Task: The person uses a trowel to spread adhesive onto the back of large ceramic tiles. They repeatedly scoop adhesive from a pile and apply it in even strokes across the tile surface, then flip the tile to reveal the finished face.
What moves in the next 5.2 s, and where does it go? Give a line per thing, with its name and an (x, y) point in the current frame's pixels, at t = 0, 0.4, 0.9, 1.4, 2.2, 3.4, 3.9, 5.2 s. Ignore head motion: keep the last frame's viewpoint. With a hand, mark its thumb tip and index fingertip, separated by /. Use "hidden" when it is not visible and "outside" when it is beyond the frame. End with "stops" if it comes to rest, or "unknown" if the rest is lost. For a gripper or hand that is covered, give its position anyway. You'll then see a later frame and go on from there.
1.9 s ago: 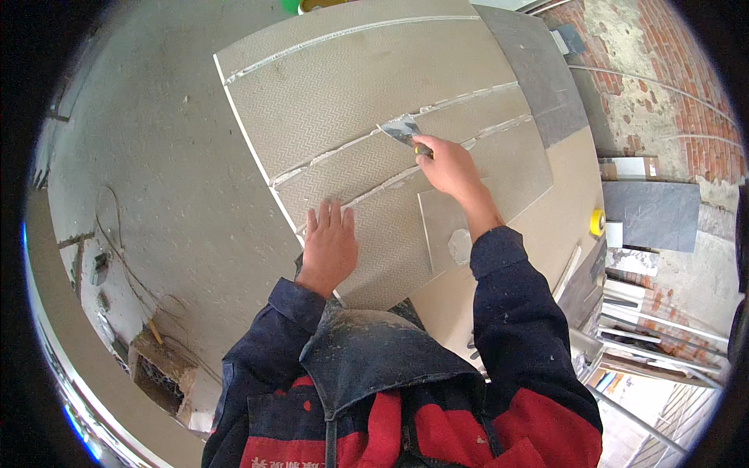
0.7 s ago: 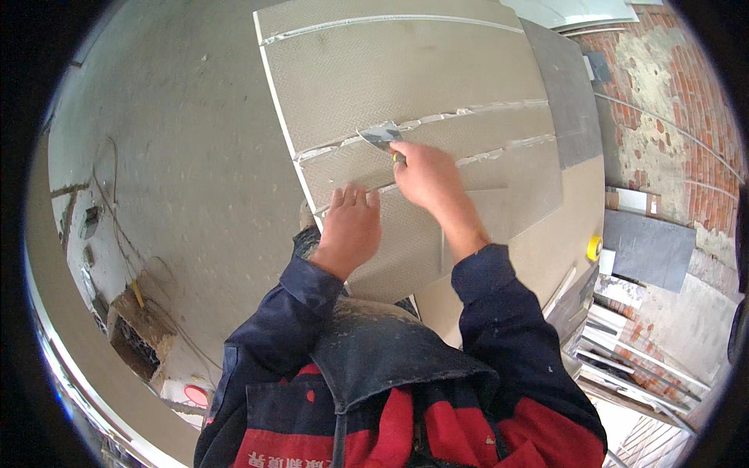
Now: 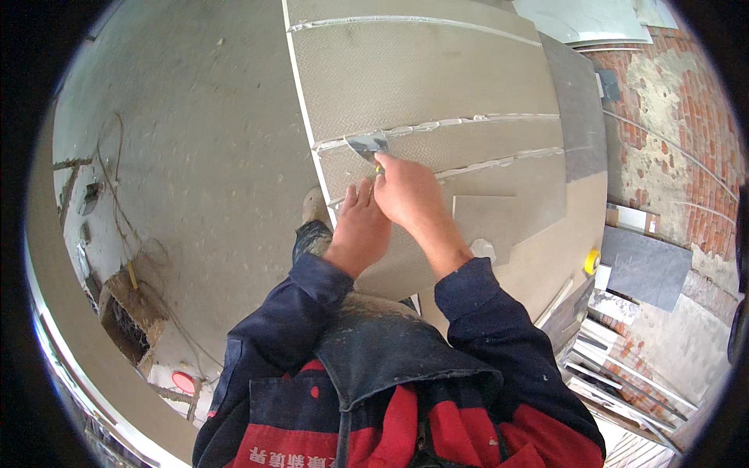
putty knife with black and yellow handle: (373, 157) (367, 160) (498, 216) (458, 288) (488, 304) (473, 447) (453, 421) (309, 363)
small square beige tile (adhesive palette): (485, 228) (485, 228) (485, 228) (481, 236) (501, 247) (527, 384) (539, 383) (218, 252)
left hand: (384, 220)/(387, 188) (380, 224)/(384, 190) (391, 223)/(394, 185) (436, 216)/(446, 189) (477, 214)/(478, 214) (525, 389)/(531, 389) (540, 380)/(545, 375) (130, 252)/(166, 206)
right hand: (382, 174)/(382, 157) (375, 182)/(378, 174) (483, 241)/(486, 233) (438, 284)/(440, 288) (473, 294)/(474, 298) (459, 454)/(470, 447) (449, 431)/(452, 420) (328, 394)/(319, 353)

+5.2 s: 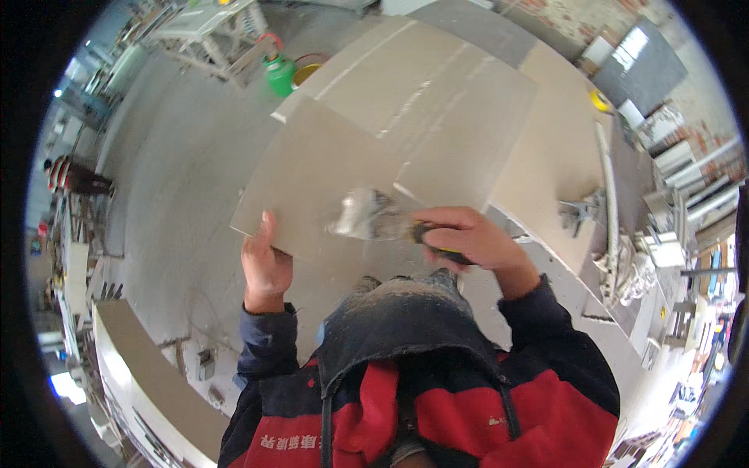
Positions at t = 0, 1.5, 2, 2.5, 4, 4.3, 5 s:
putty knife with black and yellow handle: (404, 228) (217, 50) (264, 24) (347, 20) (267, 146) (271, 144) (278, 118)
small square beige tile (adhesive palette): (314, 180) (189, 60) (248, 10) outside (391, 33) (389, 37) (383, 35)
left hand: (265, 211)/(278, 191) (162, 75)/(174, 68) (219, 14)/(231, 12) outside (405, 0)/(406, 20) (403, 4)/(405, 23) outside/(401, 20)
right hand: (429, 239)/(409, 225) (218, 56)/(221, 47) (267, 28)/(270, 23) (335, 22)/(350, 23) (270, 135)/(269, 149) (273, 133)/(271, 146) (282, 108)/(278, 120)

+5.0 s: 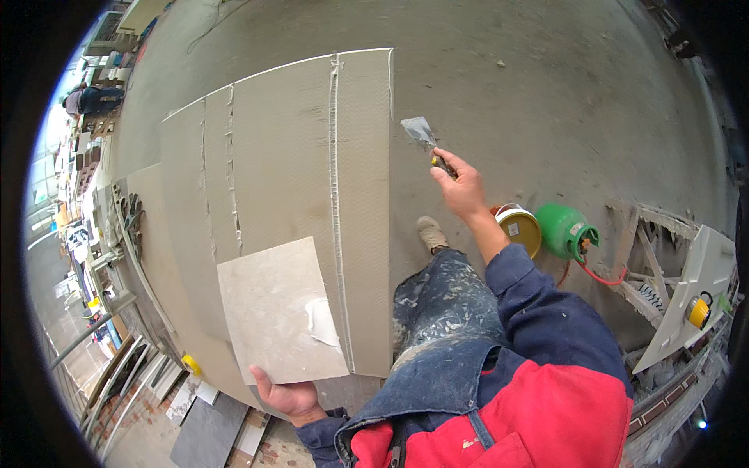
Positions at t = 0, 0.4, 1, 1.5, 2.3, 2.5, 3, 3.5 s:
putty knife with black and yellow handle: (431, 150) (401, 140) (402, 239) (366, 396) (411, 163) (410, 172) (429, 220) (408, 163)
small square beige tile (adhesive palette): (281, 312) (284, 327) (284, 329) (286, 380) (281, 357) stops
left hand: (250, 370)/(259, 340) (257, 385)/(263, 352) (261, 389)/(265, 358) (277, 418)/(277, 391) (266, 411)/(265, 383) (266, 409)/(264, 381) (262, 405)/(262, 376) (261, 411)/(259, 382)
right hand: (432, 168)/(432, 150) (406, 161)/(405, 141) (426, 268)/(411, 243) (399, 403)/(378, 393) (416, 180)/(411, 163) (414, 195)/(412, 175) (432, 237)/(434, 216) (412, 186)/(410, 164)

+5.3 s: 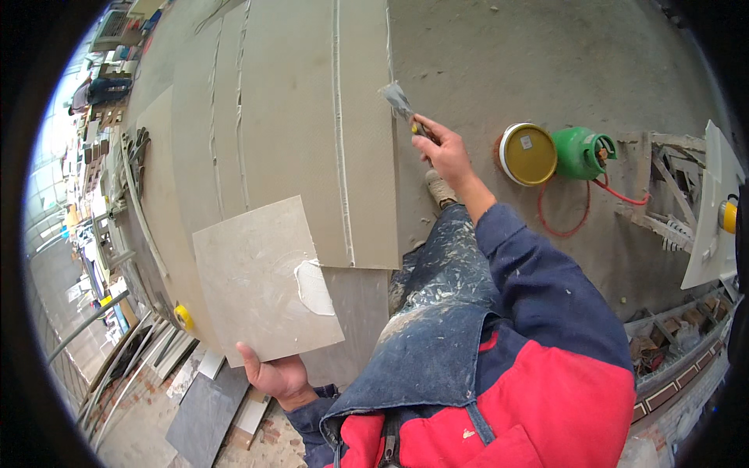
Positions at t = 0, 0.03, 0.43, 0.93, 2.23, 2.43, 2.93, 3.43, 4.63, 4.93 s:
putty knife with black and yellow handle: (411, 118) (408, 116) (418, 167) (406, 146) (384, 342) (419, 306) (419, 195) (435, 237) (439, 269) (358, 345)
small square beige tile (adhesive palette): (266, 282) (265, 283) (265, 286) (279, 297) (288, 332) (282, 323) (280, 321) (278, 319) (288, 324) (294, 323)
left hand: (236, 346)/(242, 314) (236, 347)/(242, 315) (237, 351)/(242, 320) (250, 361)/(255, 330) (277, 379)/(281, 351) (268, 377)/(269, 347) unknown
right hand: (417, 143)/(416, 123) (413, 140)/(412, 120) (420, 187)/(423, 165) (411, 171)/(411, 148) (422, 354)/(398, 340) (442, 319)/(425, 300) (423, 215)/(421, 195) (436, 255)/(441, 236) (440, 295)/(442, 269) (387, 358)/(364, 347)

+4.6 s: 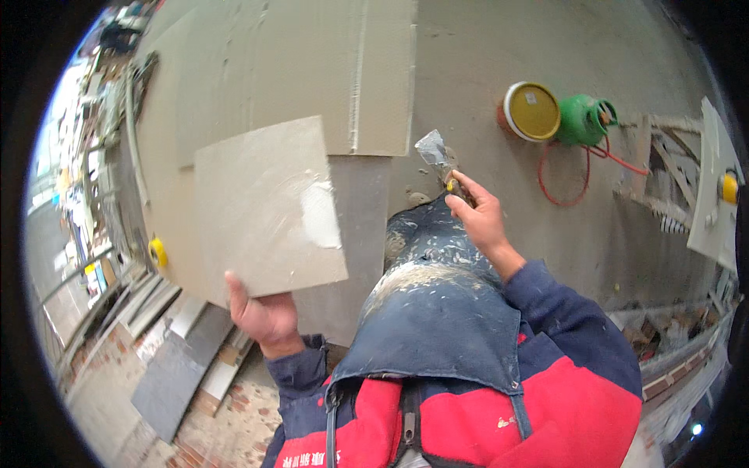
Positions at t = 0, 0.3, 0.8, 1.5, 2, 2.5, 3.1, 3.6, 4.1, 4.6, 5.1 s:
putty knife with black and yellow handle: (447, 175) (354, 217) (367, 240) (373, 252) (328, 196) (365, 174) (426, 115) (436, 42) (441, 91) (421, 109) (434, 146)
small square beige tile (adhesive palette): (268, 211) (276, 206) (224, 231) (206, 228) (254, 230) (243, 222) (259, 170) (250, 156) (252, 154) (249, 168) (254, 168)
left hand: (225, 275)/(236, 243) (229, 278)/(242, 242) (207, 305)/(211, 268) (212, 303)/(210, 265) (231, 302)/(237, 266) (226, 295)/(232, 259) (218, 255)/(229, 215) (195, 229)/(210, 198) (194, 223)/(212, 193) (196, 243)/(210, 211) (199, 246)/(213, 210)
right hand: (447, 204)/(450, 179) (388, 244)/(363, 215) (391, 260)/(370, 234) (401, 266)/(378, 240) (367, 211)/(330, 184) (417, 194)/(377, 171) (456, 133)/(435, 109) (438, 54)/(434, 46) (442, 108)/(446, 94) (421, 130)/(423, 111) (433, 167)/(435, 146)

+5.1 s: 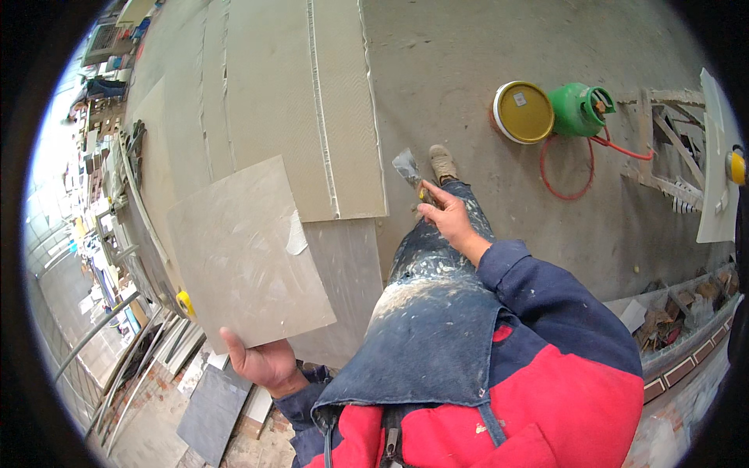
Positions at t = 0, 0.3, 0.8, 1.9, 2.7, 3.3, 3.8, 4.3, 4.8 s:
putty knife with black and yellow handle: (418, 185) (400, 187) (445, 198) (480, 73) (344, 49) (212, 91) (215, 207) (218, 194) (206, 95)
small square beige tile (adhesive palette): (249, 255) (249, 265) (263, 276) (341, 319) stops
left hand: (221, 332)/(225, 299) (225, 343)/(227, 309) (241, 349)/(241, 315) (353, 351)/(348, 335) (348, 321)/(350, 311) (315, 237)/(303, 246) (315, 232)/(303, 241) (317, 232)/(305, 241) (320, 247)/(308, 254)
right hand: (418, 207)/(419, 183) (404, 212)/(404, 184) (447, 221)/(451, 196) (486, 96)/(484, 92) (358, 45)/(359, 48) (205, 88)/(214, 88) (207, 203)/(215, 202) (220, 193)/(219, 192) (207, 87)/(208, 89)

